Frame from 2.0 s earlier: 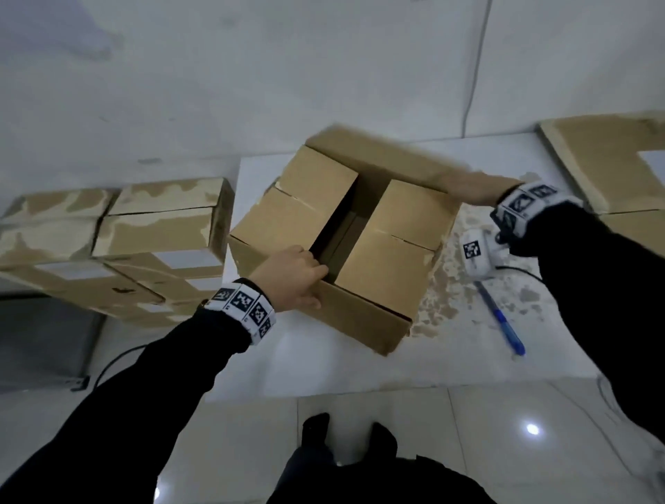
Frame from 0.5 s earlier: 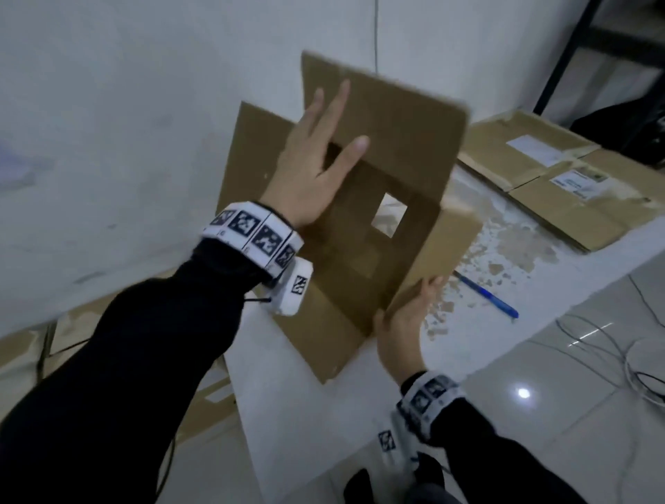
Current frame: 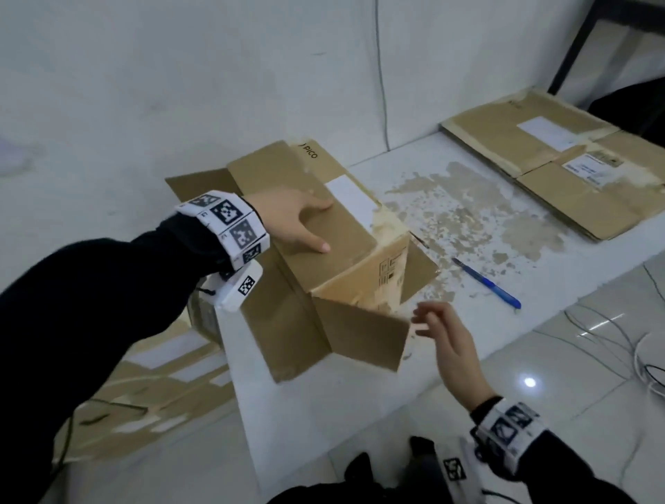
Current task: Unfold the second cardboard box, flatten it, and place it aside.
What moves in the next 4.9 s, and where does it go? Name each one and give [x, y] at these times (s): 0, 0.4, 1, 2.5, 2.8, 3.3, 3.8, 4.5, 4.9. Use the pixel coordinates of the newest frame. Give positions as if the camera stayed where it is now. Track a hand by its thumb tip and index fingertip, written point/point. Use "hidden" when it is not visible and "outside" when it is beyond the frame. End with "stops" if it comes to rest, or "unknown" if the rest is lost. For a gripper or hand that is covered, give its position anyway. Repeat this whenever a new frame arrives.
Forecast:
brown cardboard box with white label: [317, 255] [337, 231] [341, 233] [363, 223] [358, 264] [353, 267] [344, 267] [344, 273] [346, 282]
left hand: [332, 245]/[330, 196] [335, 252]/[326, 198] [380, 217]/[343, 197] [407, 205]/[348, 182] [391, 281]/[354, 234] [378, 292]/[351, 276] [317, 253]/[305, 253] [306, 264]/[283, 244] [279, 293]/[251, 302]
right hand: [430, 311]/[416, 306] [447, 168]/[421, 166] [427, 208]/[412, 207] [437, 272]/[427, 266] [430, 265]/[431, 253] [380, 305]/[375, 287] [360, 238]/[358, 228] [356, 230]/[357, 212] [403, 236]/[410, 244]

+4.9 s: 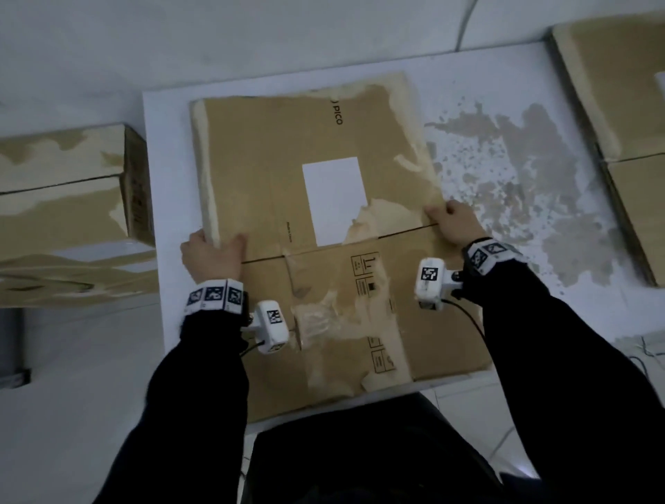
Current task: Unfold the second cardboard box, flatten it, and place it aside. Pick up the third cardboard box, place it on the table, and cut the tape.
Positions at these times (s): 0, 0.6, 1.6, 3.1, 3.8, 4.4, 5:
brown cardboard box with white label: [332, 244] [573, 201] outside hidden hidden hidden hidden
left hand: [243, 234]/[206, 232] [441, 155]/[418, 145] [631, 154]/[584, 125] outside outside outside outside
right hand: [427, 205]/[431, 217] outside outside [444, 433]/[446, 436] [188, 473]/[198, 467] [95, 360]/[102, 362] [102, 164]/[146, 169]

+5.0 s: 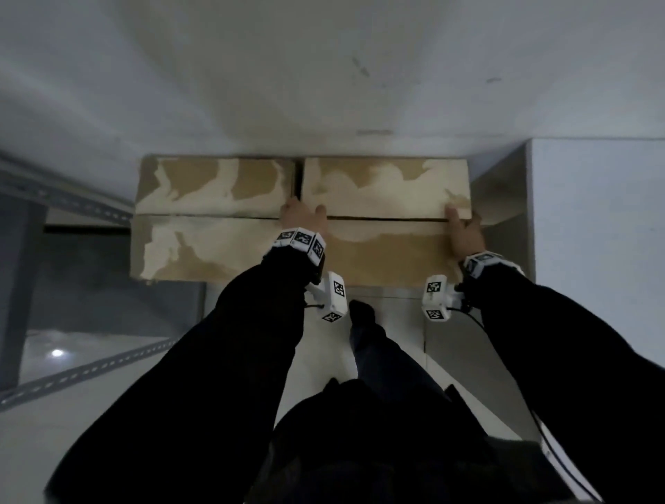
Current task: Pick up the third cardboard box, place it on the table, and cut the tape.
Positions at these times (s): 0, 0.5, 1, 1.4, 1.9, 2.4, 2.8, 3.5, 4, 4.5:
taped brown cardboard box with torn patches: [384, 220] [384, 223] [393, 239] [516, 320] outside outside outside outside outside outside
left hand: [319, 203]/[293, 199] [343, 203]/[297, 204] [326, 235]/[296, 231] [447, 334]/[399, 281] outside outside outside outside outside outside
right hand: [452, 205]/[470, 210] [453, 208]/[456, 211] [508, 236]/[501, 223] outside outside outside outside outside outside outside

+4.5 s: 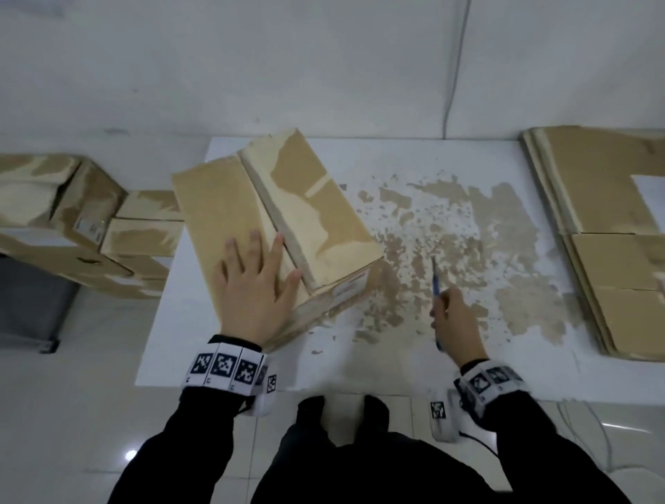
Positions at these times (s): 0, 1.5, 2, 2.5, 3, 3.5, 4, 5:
taped brown cardboard box with torn patches: [281, 234] [239, 237] [249, 237] [250, 240] [271, 237] [269, 238] [274, 240] [274, 241]
blue utility knife: [436, 288] [241, 174] [259, 191] [262, 198] [311, 300] [317, 316] [331, 316] [321, 321]
left hand: [298, 270]/[280, 239] [246, 241]/[236, 206] [248, 246]/[242, 207] [249, 246]/[242, 206] [256, 244]/[246, 206] [287, 272]/[292, 262] [293, 272]/[290, 261] [289, 261]/[291, 256]
right hand: [434, 297]/[434, 305] [251, 165]/[249, 171] [267, 192]/[264, 185] [270, 197]/[268, 192] [319, 306]/[309, 296] [327, 321]/[313, 299] [346, 330]/[328, 298] [336, 324]/[320, 303]

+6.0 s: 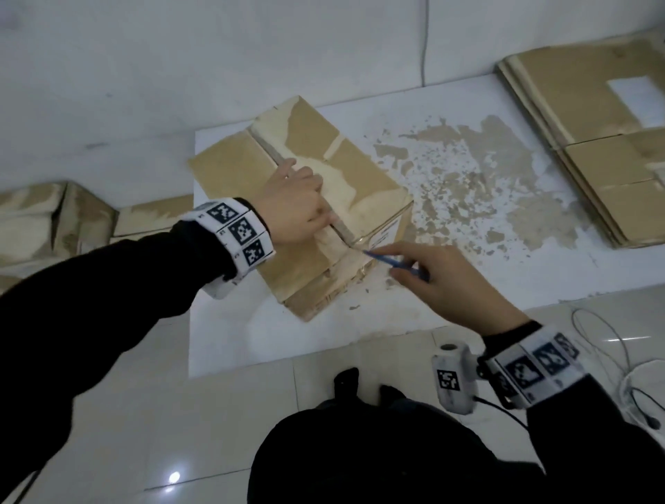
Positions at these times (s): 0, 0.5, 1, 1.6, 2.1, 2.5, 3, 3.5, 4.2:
taped brown cardboard box with torn patches: [306, 203] [308, 196] [315, 197] [319, 196] [347, 189] [325, 198] [323, 202] [328, 199] [329, 203]
blue utility knife: [390, 261] [384, 265] [380, 253] [430, 241] [477, 157] [421, 222] [415, 198] [426, 213] [442, 224]
left hand: [337, 210]/[320, 215] [340, 200]/[304, 203] [348, 202]/[335, 220] [353, 201]/[332, 211] [261, 175]/[264, 167] [359, 198]/[346, 186] [355, 191]/[340, 197] [357, 191]/[343, 198] [361, 187]/[354, 190]
right hand: [390, 266]/[369, 250] [390, 274]/[368, 255] [401, 260]/[372, 242] [447, 251]/[427, 235] [484, 172]/[471, 186] [436, 236]/[431, 247] [432, 197]/[419, 196] [447, 211]/[433, 213] [449, 229]/[436, 222]

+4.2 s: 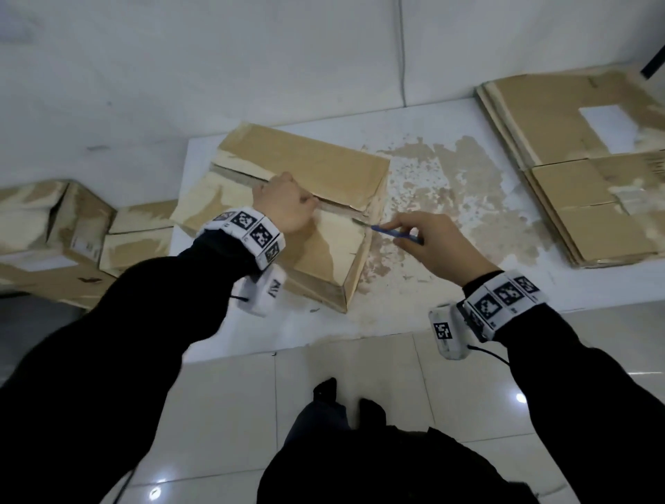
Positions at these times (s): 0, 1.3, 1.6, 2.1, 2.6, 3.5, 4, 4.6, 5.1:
taped brown cardboard box with torn patches: [288, 208] [289, 215] [286, 212] [285, 199] [265, 212] [253, 183] [282, 194] [236, 186] [252, 201]
blue utility knife: [393, 233] [449, 278] stops
left hand: [316, 194]/[313, 198] [255, 247]/[266, 246] [264, 284]/[264, 238] [285, 273]/[263, 259] [204, 197]/[191, 181] [311, 157]/[306, 93] [260, 204]/[255, 143] [334, 161]/[308, 148] [325, 208]/[268, 159]
right hand: [394, 237]/[383, 230] [350, 234]/[348, 239] [359, 163]/[370, 128] [281, 206]/[293, 203] [347, 234]/[381, 233] [313, 289]/[338, 265] [421, 144]/[378, 145] [300, 175]/[308, 129] [353, 240]/[364, 258]

